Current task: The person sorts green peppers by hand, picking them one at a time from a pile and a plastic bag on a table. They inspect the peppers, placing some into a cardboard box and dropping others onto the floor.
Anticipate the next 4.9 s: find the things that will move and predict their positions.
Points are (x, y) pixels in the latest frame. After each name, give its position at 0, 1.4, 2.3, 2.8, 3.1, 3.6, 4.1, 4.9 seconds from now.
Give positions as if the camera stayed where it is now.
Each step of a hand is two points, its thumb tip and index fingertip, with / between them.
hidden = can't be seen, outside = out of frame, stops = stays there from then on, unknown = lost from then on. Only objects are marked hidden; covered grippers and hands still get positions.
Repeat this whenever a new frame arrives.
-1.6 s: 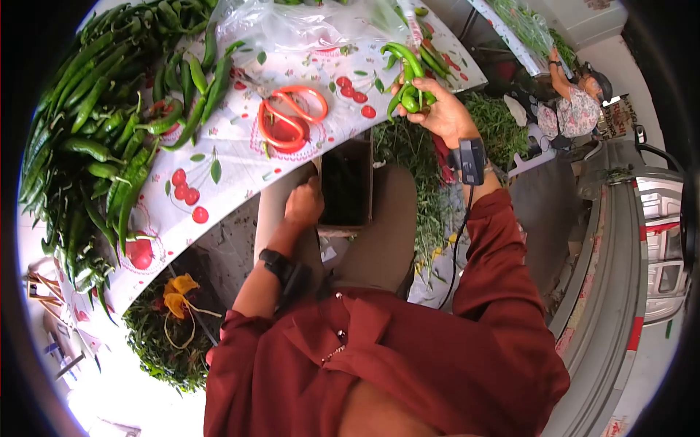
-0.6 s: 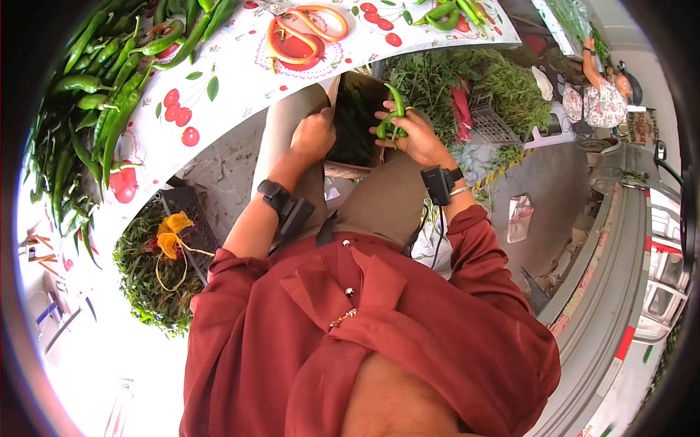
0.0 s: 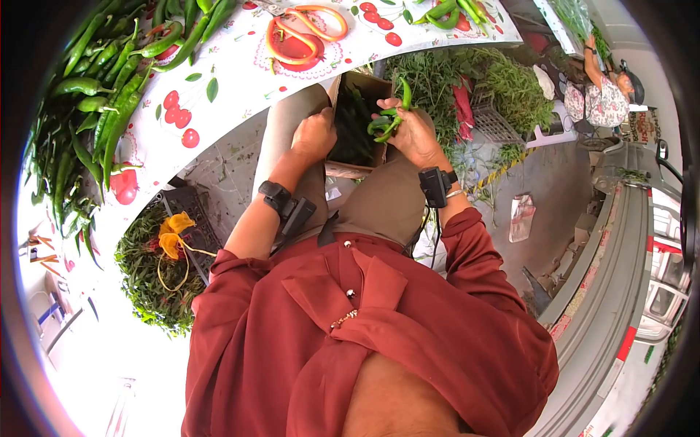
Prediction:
long green pepper: hidden (458, 84) (208, 9) stops
left hand: (329, 122)/(327, 118) (329, 124)/(327, 118) (323, 123)/(321, 117) (331, 124)/(329, 115) (322, 122)/(323, 113) (321, 127)/(321, 108) (325, 130)/(324, 107) (322, 124)/(323, 102)
right hand: (400, 109)/(390, 104) (463, 58)/(451, 74) (427, 12)/(417, 21) outside outside outside outside outside

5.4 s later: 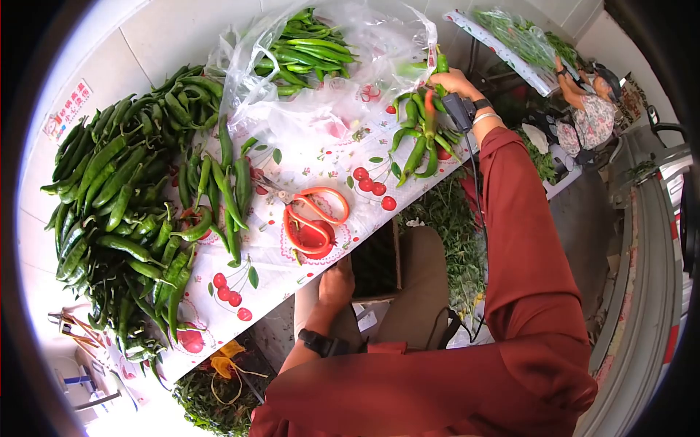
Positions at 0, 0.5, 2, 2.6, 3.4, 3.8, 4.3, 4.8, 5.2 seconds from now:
bunch of green peppers: (430, 69) (461, 80) (476, 109) (461, 113) (480, 109) (504, 146) (422, 261) hidden hidden
right hand: (428, 78)/(429, 80) (459, 89)/(460, 89) (475, 115)/(474, 107) (458, 122)/(454, 111) (471, 119)/(472, 111) (499, 149)/(493, 143) (422, 277)/(413, 252) (407, 260)/(402, 247) (466, 161)/(462, 161)

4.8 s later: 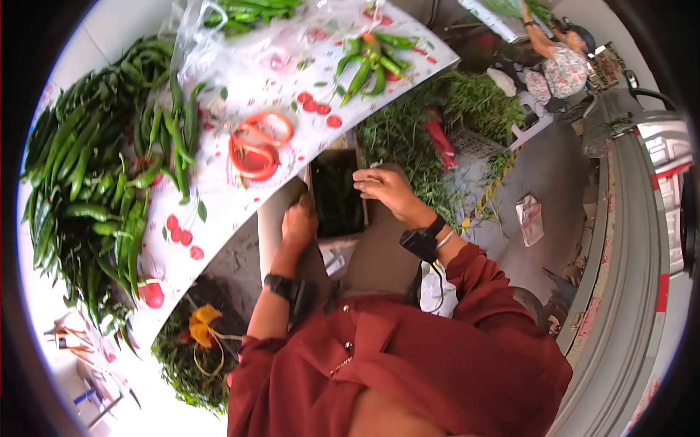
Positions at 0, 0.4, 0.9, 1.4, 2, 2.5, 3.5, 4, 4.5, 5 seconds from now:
curved green pepper: (380, 80) (380, 80) (380, 80) (380, 80) (397, 46) (425, 36) (414, 40) (341, 48) (204, 116) (204, 116)
right hand: (362, 185)/(357, 174) (412, 74)/(410, 78) (357, 72)/(379, 41) (396, 65)/(396, 49) (401, 63)/(394, 54) (430, 41)/(423, 35) (415, 36)/(412, 33) (335, 41)/(323, 43) (371, 53)/(390, 28) (354, 67)/(378, 39)

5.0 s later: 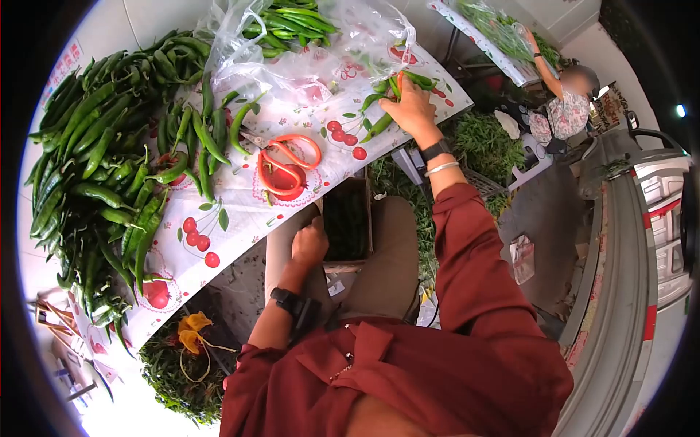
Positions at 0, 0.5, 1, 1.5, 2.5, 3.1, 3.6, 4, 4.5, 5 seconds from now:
bunch of green peppers: (394, 87) (394, 80) (425, 83) (380, 113) hidden hidden hidden hidden hidden hidden
bunch of green peppers: hidden hidden hidden hidden hidden hidden (361, 58) (393, 66) (417, 76) (421, 162)
right hand: (381, 103)/(405, 79) (389, 90)/(397, 85) (423, 87)/(424, 86) (399, 122)/(394, 105) (349, 221)/(339, 216) (390, 80)/(390, 67) (353, 62)/(366, 58) (399, 68)/(400, 67) (426, 90)/(426, 82) (420, 179)/(406, 162)

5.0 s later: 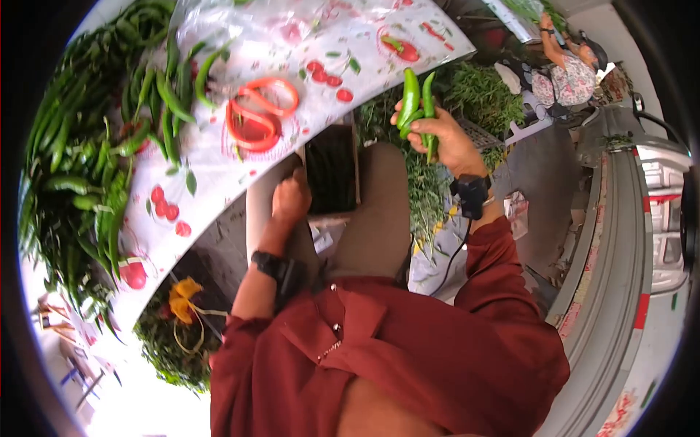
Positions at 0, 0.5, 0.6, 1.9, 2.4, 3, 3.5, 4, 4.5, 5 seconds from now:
cardboard box: (331, 170) (332, 168) (333, 169) (338, 172) (340, 172) (338, 172) (327, 171) (319, 172) (315, 165) (319, 176)
bunch of green peppers: (418, 107) (387, 162) (390, 162) (391, 144) (285, 38) (351, 150) hidden hidden hidden hidden
right hand: (416, 126)/(400, 107) (390, 150)/(375, 147) (393, 148)/(376, 149) (402, 125)/(385, 122) (274, 10)/(262, 19) (341, 118)/(331, 120) (352, 172)/(364, 169) (354, 167)/(357, 167) (364, 161)/(367, 159) (355, 165)/(359, 164)

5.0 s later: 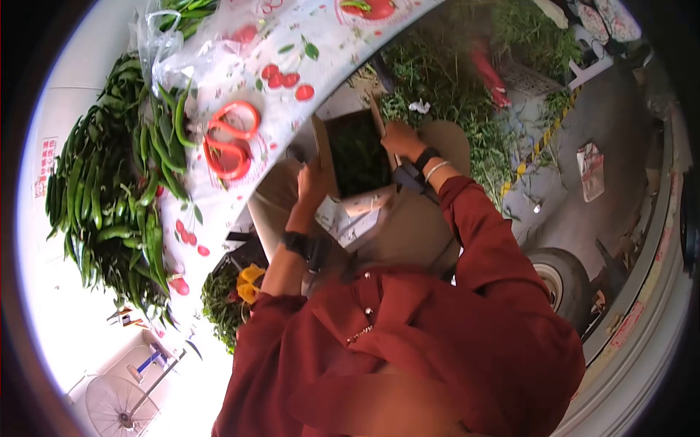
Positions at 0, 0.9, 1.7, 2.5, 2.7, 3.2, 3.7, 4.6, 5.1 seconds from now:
cardboard box: (357, 154) hidden (333, 114) stops
small green pepper: hidden hidden hidden (411, 210) (411, 210) (411, 210) (404, 209) (433, 195) (430, 194)
left hand: (324, 168)/(323, 160) (312, 169)/(312, 157) (283, 204)/(284, 195) (287, 133)/(277, 113) (296, 124)/(280, 102) (302, 112)/(264, 79) (295, 112)/(247, 85) (299, 109)/(265, 80) (303, 111)/(261, 82)
right hand: (384, 141)/(390, 138) (352, 105)/(355, 104) (356, 92)/(356, 96) (476, 197)/(473, 198) (448, 216)/(447, 214) (407, 224)/(406, 218) (404, 211)/(410, 210) (430, 197)/(433, 193) (425, 202)/(425, 200)

